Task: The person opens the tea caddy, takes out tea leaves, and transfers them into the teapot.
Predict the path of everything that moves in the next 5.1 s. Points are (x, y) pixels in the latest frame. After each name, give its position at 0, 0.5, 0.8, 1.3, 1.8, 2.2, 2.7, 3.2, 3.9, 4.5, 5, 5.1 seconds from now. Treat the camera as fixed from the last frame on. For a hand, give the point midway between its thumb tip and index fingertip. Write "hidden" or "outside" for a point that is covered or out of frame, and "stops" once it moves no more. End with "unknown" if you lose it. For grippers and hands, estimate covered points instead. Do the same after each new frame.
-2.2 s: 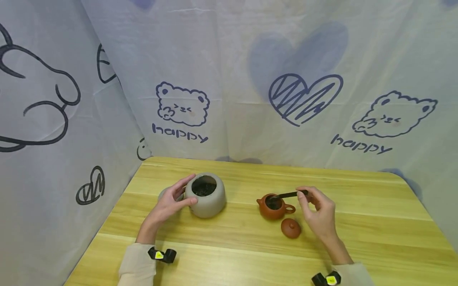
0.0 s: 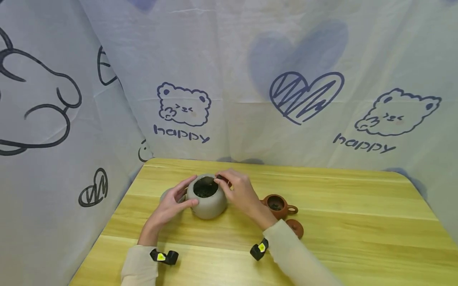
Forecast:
dark tea scoop: (214, 183) (214, 182) (214, 182) (215, 184) (219, 184) (220, 183) (223, 180) (229, 178) (241, 179) (262, 184) (277, 188) (279, 189)
right hand: (215, 176) (214, 178) (215, 178) (218, 178) (223, 174) (226, 173) (232, 170) (241, 166) (253, 167) (274, 173) (288, 178) (290, 180)

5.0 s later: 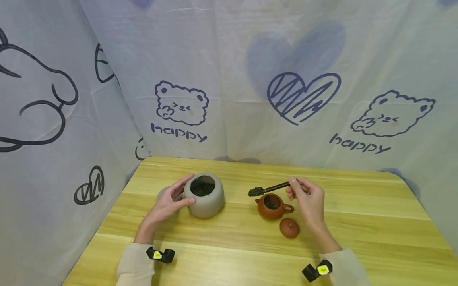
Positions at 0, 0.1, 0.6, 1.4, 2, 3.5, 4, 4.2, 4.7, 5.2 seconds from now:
dark tea scoop: (274, 188) (276, 188) (287, 193) (287, 196) (288, 197) (324, 212) (324, 217) (321, 217) stops
right hand: (284, 178) (287, 179) (297, 184) (296, 187) (292, 192) (328, 213) (324, 222) (320, 224) (316, 225) (309, 216)

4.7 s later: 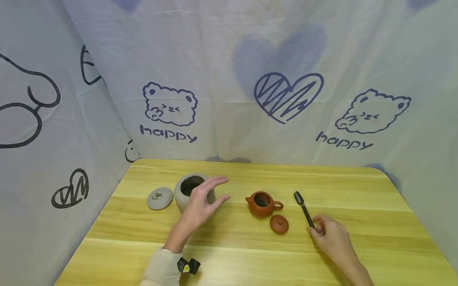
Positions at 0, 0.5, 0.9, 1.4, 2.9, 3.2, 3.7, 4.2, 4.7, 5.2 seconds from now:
red clay teapot lid: (279, 224) (279, 224) (279, 224) (279, 224) (267, 200) (264, 200) stops
left hand: (228, 186) (239, 191) (244, 193) (248, 195) (248, 194) (248, 194) (248, 195) (248, 195) (240, 186) (213, 173)
right hand: (304, 221) (298, 212) (285, 209) (274, 215) (263, 193) (259, 192) (258, 193) (258, 193) (261, 185) (241, 179)

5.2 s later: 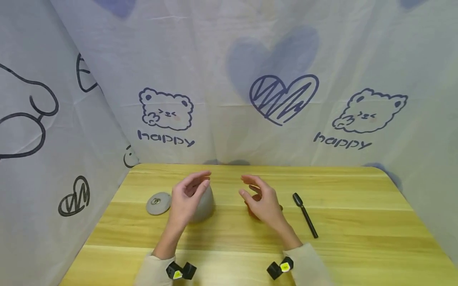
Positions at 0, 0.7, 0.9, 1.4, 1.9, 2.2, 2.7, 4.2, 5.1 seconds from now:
gray tea caddy lid: (159, 203) (159, 203) (159, 203) (159, 203) (159, 202) (160, 202) (160, 202) (171, 192) (187, 189)
left hand: (209, 175) (164, 174) (162, 178) (160, 193) (158, 197) (160, 197) (160, 198) (169, 185) (185, 180)
right hand: (238, 181) (208, 187) (205, 189) (203, 193) stops

